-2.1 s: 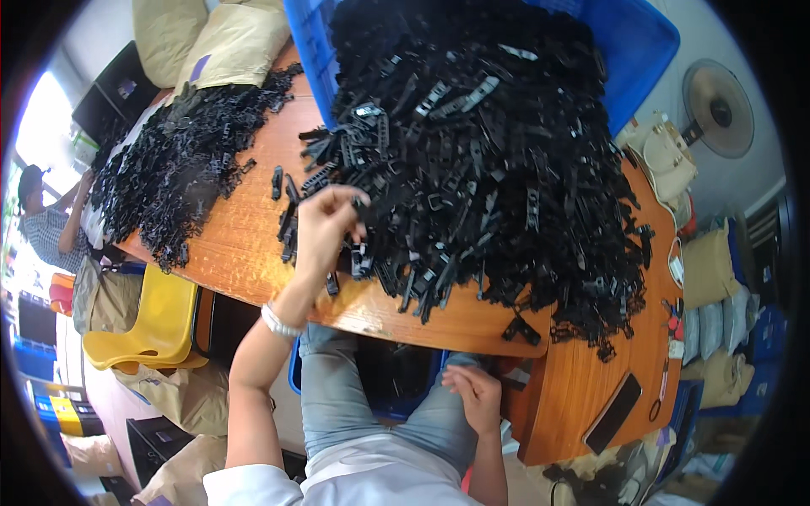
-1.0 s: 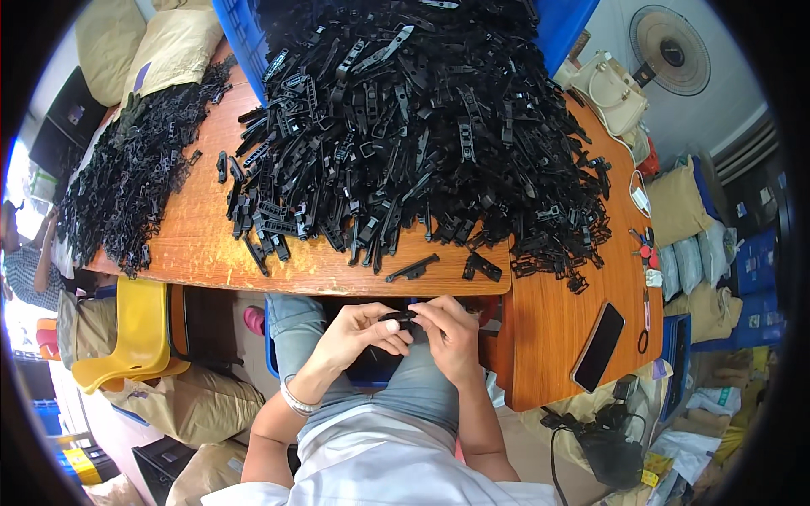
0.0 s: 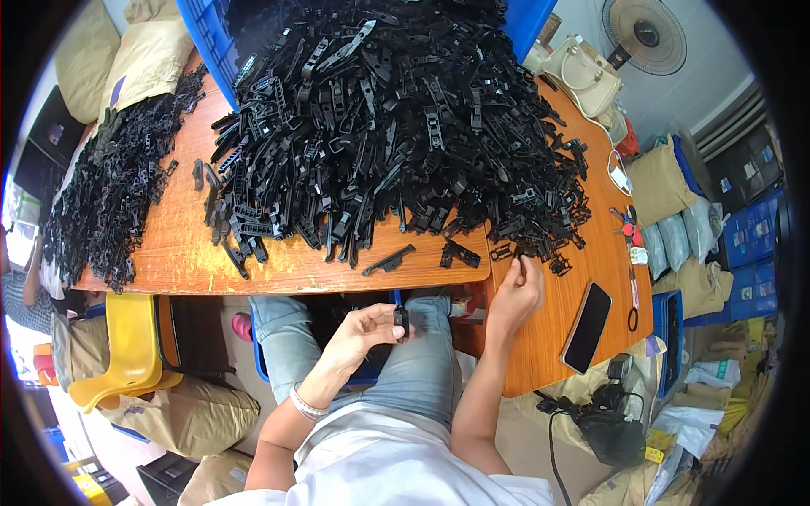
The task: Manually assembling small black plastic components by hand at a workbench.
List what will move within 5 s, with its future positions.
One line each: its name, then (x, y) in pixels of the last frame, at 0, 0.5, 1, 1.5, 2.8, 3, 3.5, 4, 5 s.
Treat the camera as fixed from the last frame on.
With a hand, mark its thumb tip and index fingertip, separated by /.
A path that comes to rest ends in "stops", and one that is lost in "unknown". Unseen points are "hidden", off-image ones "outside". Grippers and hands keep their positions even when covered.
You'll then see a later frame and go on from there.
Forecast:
black plastic buckle frame: (401, 321) (410, 325) (419, 320) (470, 322) (448, 304) (438, 306) (461, 307) (436, 319) (409, 331)
long black plastic strip: (389, 261) (389, 261) (389, 261) (389, 261) (389, 261) (389, 261) (397, 259) (387, 293) (390, 333)
small black clip: (520, 254) (525, 267) (425, 321) hidden hidden hidden hidden hidden hidden
black plastic latch lever: (464, 254) (464, 254) (464, 254) (464, 254) (429, 298) (417, 297) (448, 305) (418, 315) (387, 336)
left hand: (401, 334)/(406, 314) (407, 334)/(413, 313) (418, 335)/(421, 304) (449, 310)/(456, 298) (424, 305)/(428, 304) (436, 311)/(433, 310) (407, 274)/(400, 263) (399, 305)/(400, 273) (399, 349)/(399, 316)
right hand: (516, 262)/(524, 259) (535, 272)/(543, 270) (438, 321)/(441, 316) (473, 329)/(476, 323) (460, 305)/(458, 305) (439, 318)/(449, 316) (462, 314)/(463, 300) (445, 324)/(444, 309) (417, 332)/(417, 314)

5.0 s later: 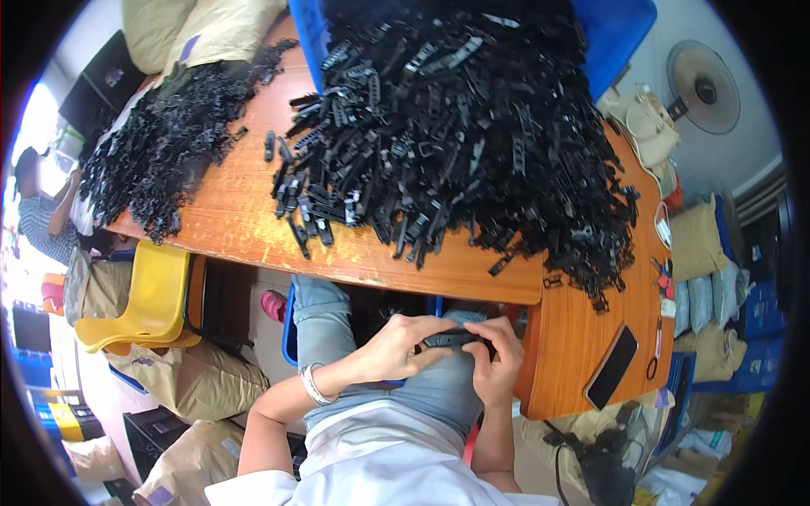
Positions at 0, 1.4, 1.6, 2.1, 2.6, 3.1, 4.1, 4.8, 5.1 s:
small flat black plastic insert: (500, 264) (500, 264) (500, 264) (500, 264) (500, 264) (500, 264) (500, 264) (482, 254) (447, 294)
black plastic buckle frame: hidden hidden hidden hidden hidden (422, 215) (443, 293) (432, 293) (439, 296)
left hand: (448, 355)/(455, 323) (389, 249)/(385, 251) (419, 227)/(411, 230) (455, 231)/(443, 227) (392, 30)/(388, 28) (401, 205)/(413, 198) (448, 308)/(447, 282) (436, 308)/(435, 282) (443, 308)/(443, 284)
right hand: (467, 341)/(472, 324) (476, 324)/(469, 325) (477, 324)/(471, 324) (483, 322)/(480, 319) (477, 331)/(476, 329) (512, 304)/(508, 299) (499, 283)/(503, 272) (485, 267)/(487, 262) (455, 305)/(458, 298)

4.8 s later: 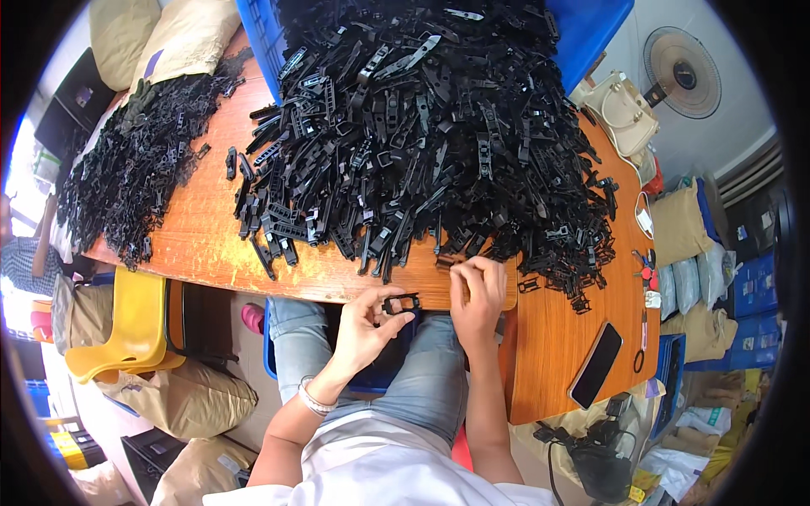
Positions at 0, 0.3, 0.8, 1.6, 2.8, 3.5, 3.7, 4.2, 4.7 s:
small flat black plastic insert: (449, 262) (413, 307) hidden hidden hidden hidden hidden hidden hidden
black plastic buckle frame: (401, 304) (407, 308) (466, 311) (440, 307) (475, 308) (422, 345) (430, 340) (436, 347) (420, 352)
black plastic latch lever: hidden hidden hidden (420, 292) (463, 299) (403, 350) (412, 344) (418, 348) (404, 355)
long black plastic strip: hidden hidden hidden hidden hidden (422, 321) (430, 322) (424, 330) (410, 349)
left hand: (407, 319)/(403, 293) (413, 319)/(411, 295) (435, 255)/(431, 239) (421, 301)/(427, 285) (455, 274)/(459, 269) (434, 305)/(433, 304) (420, 320)/(425, 333) (419, 356)/(424, 319) (412, 374)/(412, 341)
right hand: (454, 274)/(455, 269) (424, 316)/(426, 310) (465, 323)/(469, 316) (458, 309)/(451, 307) (480, 314)/(475, 305) (431, 347)/(427, 333) (435, 345)/(432, 334) (436, 346)/(442, 319) (422, 358)/(423, 336)

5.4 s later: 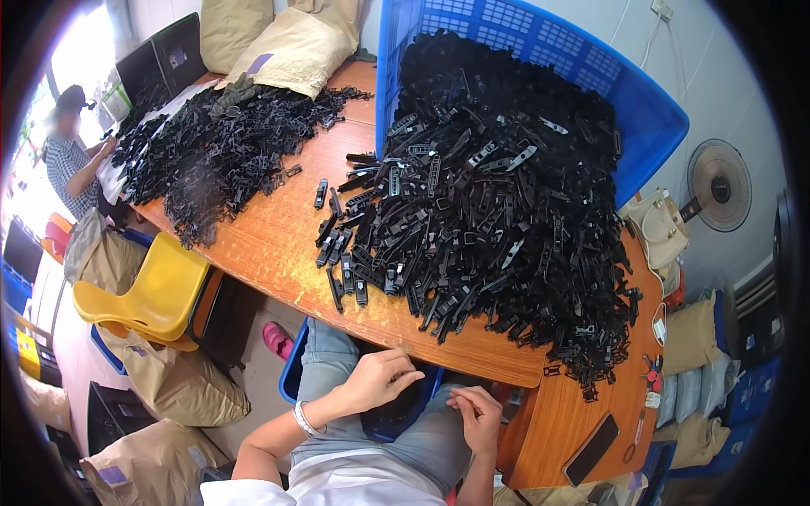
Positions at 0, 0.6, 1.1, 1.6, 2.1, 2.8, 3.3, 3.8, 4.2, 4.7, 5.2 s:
left hand: (419, 377)/(410, 373) (416, 386)/(401, 384) outside unknown
right hand: (458, 397)/(453, 390) (457, 398)/(454, 392) outside outside unknown

